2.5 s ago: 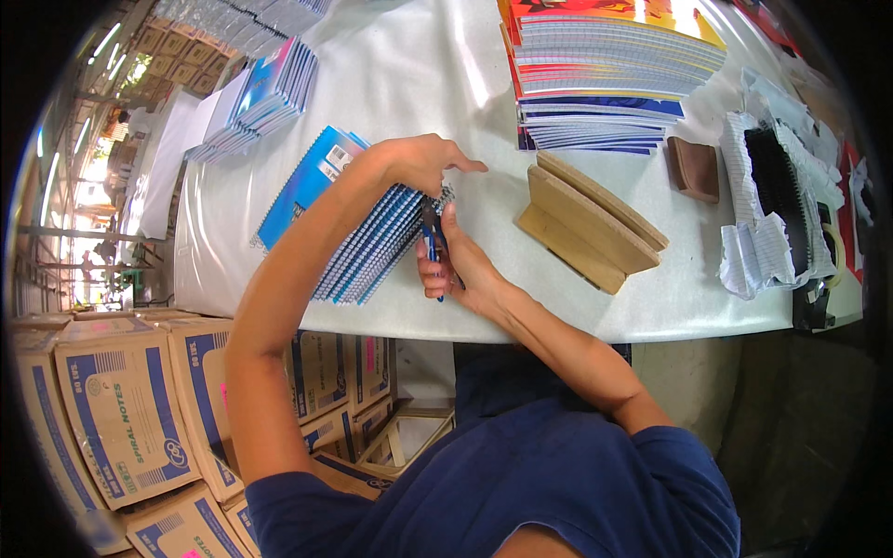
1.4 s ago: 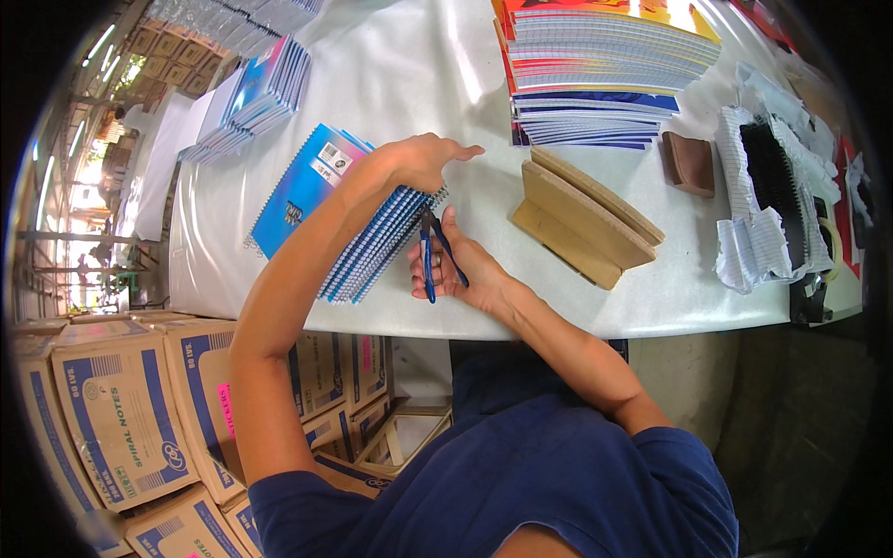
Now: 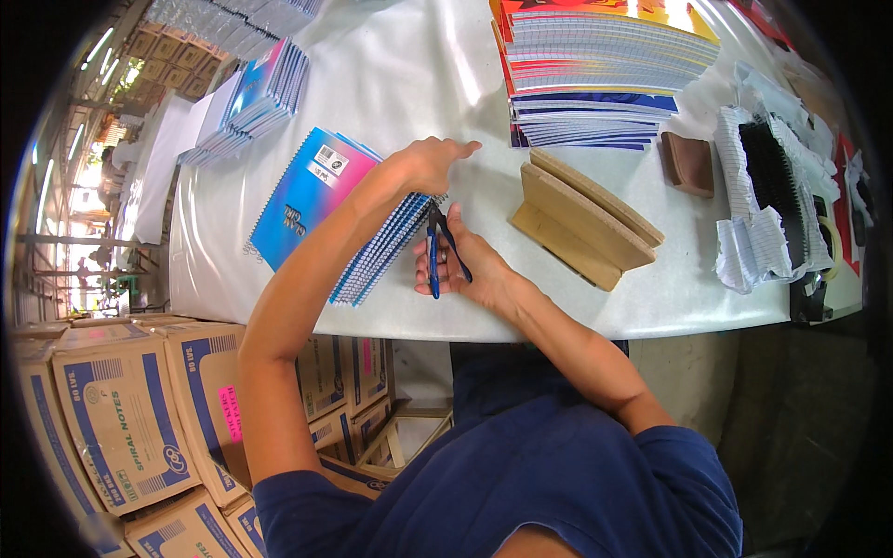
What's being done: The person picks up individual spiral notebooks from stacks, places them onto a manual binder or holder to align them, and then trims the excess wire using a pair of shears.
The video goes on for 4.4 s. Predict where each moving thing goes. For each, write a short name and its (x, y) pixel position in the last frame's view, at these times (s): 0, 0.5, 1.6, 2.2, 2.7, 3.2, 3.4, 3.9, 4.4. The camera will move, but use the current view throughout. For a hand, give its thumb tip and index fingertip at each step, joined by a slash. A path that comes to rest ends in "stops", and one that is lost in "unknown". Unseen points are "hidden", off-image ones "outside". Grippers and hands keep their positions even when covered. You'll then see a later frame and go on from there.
blue-handled wire cutters: (440, 240) (437, 243) (519, 298) (658, 221) stops
left hand: (428, 184)/(478, 145) (428, 189)/(477, 149) (444, 204)/(477, 162) (473, 248)/(471, 198) (442, 266)/(406, 226) (459, 286)/(441, 250) (453, 287)/(445, 246) (424, 309)/(404, 281) (368, 283)/(309, 288)
right hand: (456, 201)/(418, 251) (451, 207)/(418, 256) (523, 268)/(525, 319) (662, 251)/(662, 229) (473, 262)/(463, 240) (469, 288)/(465, 278) (672, 205)/(676, 172) (781, 110)/(779, 93) (661, 240)/(673, 211)

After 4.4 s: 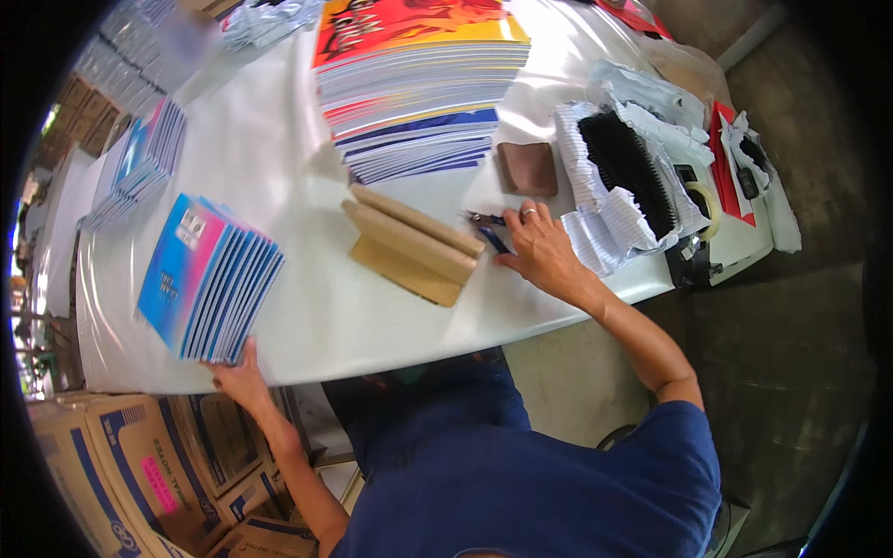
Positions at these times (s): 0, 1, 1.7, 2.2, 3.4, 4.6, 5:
blue-handled wire cutters: (490, 227) (225, 278) (211, 245) (228, 241) (232, 258) (252, 259) (234, 257)
stack of blue and pink spiral notebooks: (207, 279) (199, 263) (207, 256) stops
left hand: (247, 339)/(197, 351) (213, 259)/(192, 236) (229, 252)/(213, 229) (234, 255)/(214, 227) (244, 266)/(213, 223) (249, 275)/(217, 235) unknown
right hand: (507, 248)/(515, 218) (296, 230)/(243, 228) (257, 203)/(223, 240) (279, 209)/(263, 209) (281, 225)/(269, 221) (301, 231)/(285, 230) (278, 233)/(256, 247)

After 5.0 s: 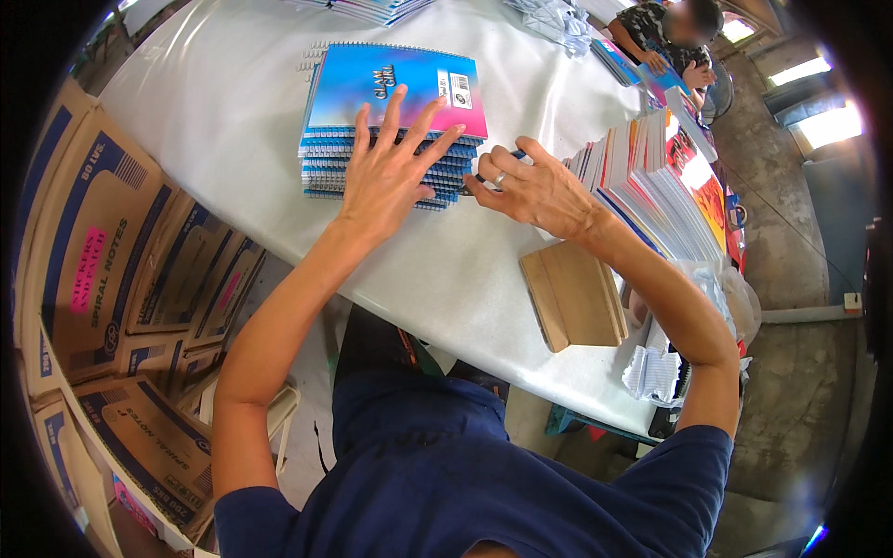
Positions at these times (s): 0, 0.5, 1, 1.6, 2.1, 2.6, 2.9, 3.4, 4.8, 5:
blue-handled wire cutters: (491, 174) (480, 183) (476, 190) (473, 193) (476, 190) (477, 195) (474, 193) (475, 186) (453, 212) (530, 216)
right hand: (506, 191)/(481, 179) (498, 192)/(477, 184) (502, 206)/(482, 191) (502, 203)/(490, 188) (498, 205)/(477, 201) (501, 210)/(482, 202) (495, 204)/(478, 199) (501, 202)/(479, 187) (483, 233)/(482, 213) (528, 228)/(546, 209)

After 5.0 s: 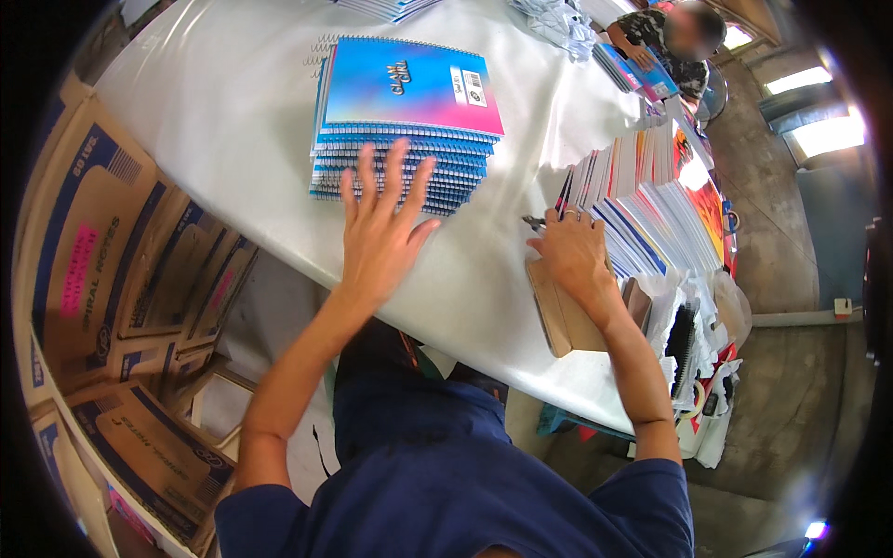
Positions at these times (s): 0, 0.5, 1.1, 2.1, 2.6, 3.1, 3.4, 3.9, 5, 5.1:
blue-handled wire cutters: (540, 223) (545, 233) (551, 244) (551, 244) (551, 244) (551, 244) (540, 220) hidden (508, 267) (506, 269)
stack of blue and pink spiral notebooks: (405, 119) (413, 114) (388, 154) (366, 143) (348, 157) (354, 152) (346, 151) (351, 164) (347, 180) (340, 175)
left hand: (428, 220)/(430, 155) (383, 209)/(349, 185) (332, 98)/(337, 120) (350, 77)/(343, 105) (338, 86)/(334, 117) (335, 95)/(330, 127) (379, 19)/(374, 30) (508, 170)/(451, 159) (453, 233)/(459, 181) (426, 230)/(456, 179)
right hand: (536, 235)/(554, 216) (513, 97)/(472, 117) (379, 273)/(373, 251) (342, 235)/(351, 195) (486, 238)/(492, 219) (389, 244)/(386, 229) (524, 248)/(529, 225) (522, 232)/(538, 214) (482, 281)/(499, 246) (478, 287)/(500, 246)

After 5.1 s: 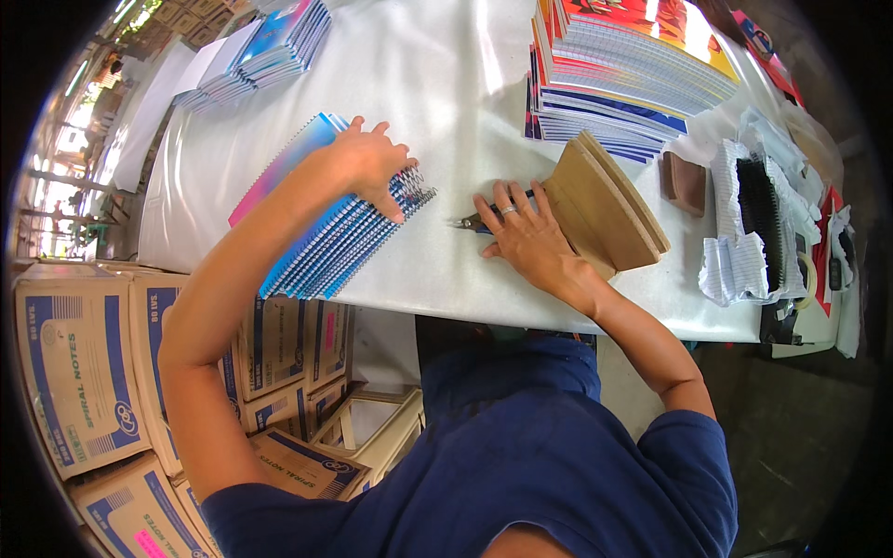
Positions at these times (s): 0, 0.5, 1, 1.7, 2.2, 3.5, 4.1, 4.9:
blue-handled wire cutters: (481, 220) (476, 202) (389, 235) (390, 219) (398, 230) (409, 242) (409, 230) (412, 241)
left hand: (394, 226)/(411, 164) (418, 174)/(433, 133) (391, 171)/(448, 127) (395, 174)/(446, 129) (394, 171)/(445, 129) (398, 180)/(463, 164) (403, 187)/(463, 173) (408, 194)/(462, 182)
right hand: (484, 245)/(482, 197) (493, 183)/(458, 217) (412, 187)/(364, 253) (416, 186)/(377, 250) (422, 188)/(376, 251) (432, 200)/(389, 263) (431, 199)/(399, 259) (432, 205)/(397, 262)

